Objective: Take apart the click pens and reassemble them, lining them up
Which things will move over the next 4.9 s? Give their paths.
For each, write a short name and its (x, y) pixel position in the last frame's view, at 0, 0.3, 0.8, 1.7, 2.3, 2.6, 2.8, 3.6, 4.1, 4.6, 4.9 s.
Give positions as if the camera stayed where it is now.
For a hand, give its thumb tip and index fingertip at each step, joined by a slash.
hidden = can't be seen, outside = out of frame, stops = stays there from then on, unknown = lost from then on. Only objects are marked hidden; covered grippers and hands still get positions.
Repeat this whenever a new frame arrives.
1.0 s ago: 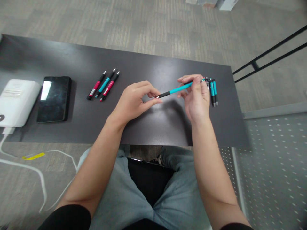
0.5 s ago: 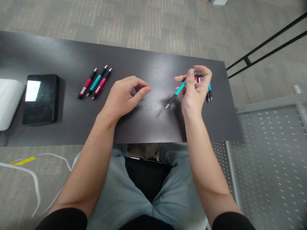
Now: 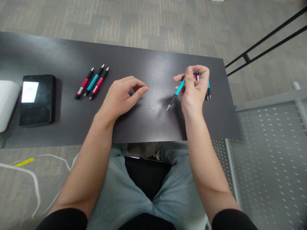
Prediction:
teal click pen: (180, 88) (189, 84) (227, 89) (214, 89) (213, 85) (211, 85) (211, 85) (213, 81) stops
left hand: (147, 88)/(145, 92) (145, 88)/(144, 92) (145, 92)/(142, 93) (151, 97)/(145, 95) (150, 94)/(145, 95) (149, 94)/(145, 95) (148, 93)/(145, 94) stops
right hand: (189, 61)/(185, 66) (204, 56)/(197, 62) (224, 77)/(220, 82) (209, 100)/(207, 102) (209, 93)/(206, 95) (208, 92)/(206, 94) (208, 90)/(208, 92) (203, 90)/(203, 89) (203, 90)/(204, 89) (203, 89)/(199, 88) (198, 87)/(198, 91)

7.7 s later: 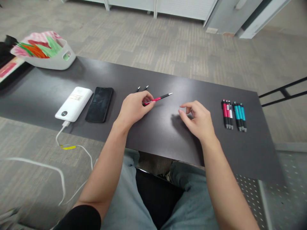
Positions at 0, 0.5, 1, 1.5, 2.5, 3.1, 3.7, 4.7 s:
red click pen (barrel): (155, 100) (192, 107) (254, 120) (248, 120) (197, 110) (186, 107) (190, 112) (187, 114)
black pen grip with tip: hidden hidden (224, 121) (223, 121) (210, 107) (195, 103) (200, 107) (192, 107)
left hand: (153, 104)/(154, 103) (193, 115)/(184, 103) (191, 106)/(180, 107) (196, 119)/(184, 113) (194, 97)/(182, 97) (189, 92)/(175, 98) (196, 98)/(178, 103) (187, 93)/(173, 100)
right hand: (178, 111)/(178, 110) (184, 109)/(177, 102) (288, 115)/(229, 123) (268, 116)/(217, 117) (196, 109)/(190, 116) (184, 105)/(181, 114) (179, 110)/(183, 111) (181, 111)/(182, 114)

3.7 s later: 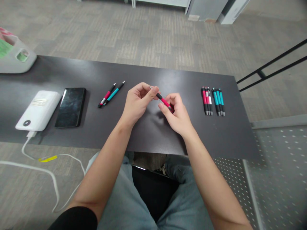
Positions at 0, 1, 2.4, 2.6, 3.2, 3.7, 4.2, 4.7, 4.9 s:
red click pen (barrel): (166, 103) (167, 105) (180, 106) (179, 106) (191, 100) (189, 101) (189, 102) (186, 104) (184, 104)
black pen grip with tip: (158, 95) (157, 97) (149, 103) (148, 108) stops
white ink refill: hidden (162, 102) (168, 105) (167, 104) (176, 94) (173, 95) (173, 96) (170, 100) (168, 101)
small metal spring: hidden hidden (162, 105) (161, 105) hidden hidden hidden (151, 106) (151, 106)
left hand: (165, 87)/(153, 95) (160, 84)/(151, 93) (150, 106)/(150, 101) (156, 110)/(156, 100) (152, 101)/(154, 99) (154, 109)/(156, 109) (152, 110)/(157, 109) (146, 105)/(150, 101) (145, 104)/(148, 100)
right hand: (156, 103)/(162, 103) (160, 104)/(163, 106) (170, 106)/(168, 106) (170, 106)/(167, 106) (180, 97)/(179, 100) (178, 100)/(175, 101) (178, 100)/(176, 101) (176, 102)/(173, 103) (174, 104)/(170, 104)

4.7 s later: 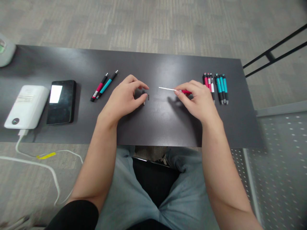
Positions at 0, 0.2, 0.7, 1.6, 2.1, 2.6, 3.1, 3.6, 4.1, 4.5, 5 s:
red click pen (barrel): (187, 93) (184, 94) (180, 98) (174, 101) (166, 106) (166, 100) (169, 93) (163, 102) (157, 94) (159, 92) (170, 84)
white ink refill: (169, 89) (166, 91) (159, 97) (158, 95) (150, 97) stops
left hand: (143, 96)/(147, 92) (142, 95)/(145, 91) (161, 100)/(159, 96) (157, 98)/(156, 95) (128, 80)/(128, 79) (133, 83)/(134, 82) (165, 102)/(158, 103) (158, 95)/(157, 101) (151, 94)/(155, 91) (156, 94)/(161, 87) (152, 94)/(155, 91)
right hand: (175, 92)/(172, 93) (173, 94)/(169, 95) (167, 97)/(163, 99) (162, 100)/(159, 99) (151, 110)/(151, 98) (150, 101)/(150, 89) (165, 94)/(155, 98) (153, 107)/(140, 99) (162, 98)/(159, 94) (162, 100)/(158, 99) (159, 94)/(160, 94)

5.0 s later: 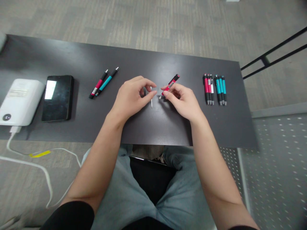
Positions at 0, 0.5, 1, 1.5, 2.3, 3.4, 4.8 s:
red click pen (barrel): (171, 83) (171, 88) (165, 96) (162, 94) stops
white ink refill: (152, 96) (152, 96) (152, 96) (152, 96) (152, 96) (152, 100) (193, 81)
small metal spring: (148, 96) (148, 96) (148, 96) (148, 96) (148, 96) (144, 95) (163, 92)
left hand: (153, 93)/(156, 89) (159, 97)/(163, 98) (155, 92)/(157, 94) (137, 81)/(138, 81) (142, 91)/(145, 87) (138, 95)/(142, 95) (173, 94)/(157, 94)
right hand: (160, 93)/(161, 93) (169, 98)/(168, 76) (163, 107)/(161, 90) (159, 107)/(161, 95) (164, 102)/(164, 104) (159, 109)/(159, 112) (168, 85)/(177, 87)

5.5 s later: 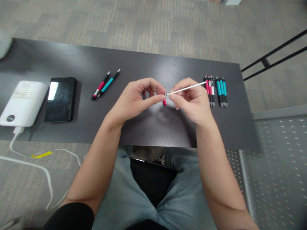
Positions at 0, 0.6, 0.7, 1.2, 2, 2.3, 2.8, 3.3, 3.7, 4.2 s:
black pen grip with tip: (144, 98) (144, 98) (144, 98) (143, 97) (155, 91) (154, 92) (154, 94) (158, 96) stops
white ink refill: (187, 88) (167, 92) (165, 94) (172, 88) (177, 92) (177, 92) (175, 93) (172, 95) (174, 91) (167, 89)
small metal spring: (166, 95) (157, 90) (153, 88) (165, 81) (167, 92) (166, 92) (164, 94) hidden hidden hidden
left hand: (172, 97)/(162, 97) (156, 92)/(158, 91) (157, 91)/(157, 87) (145, 98)/(138, 97) (153, 96)/(152, 94) (152, 96)/(153, 94) (152, 97)/(153, 96) (156, 99)/(156, 98) (158, 100)/(160, 98) (159, 100)/(159, 99)
right hand: (162, 97)/(171, 96) (165, 97)/(171, 96) (162, 100)/(168, 99) (170, 95)/(174, 93) (179, 91)/(181, 95) (181, 92)/(182, 94) (177, 94)/(178, 96) (169, 97)/(172, 99) (163, 93)/(166, 87) (164, 81)/(167, 89)

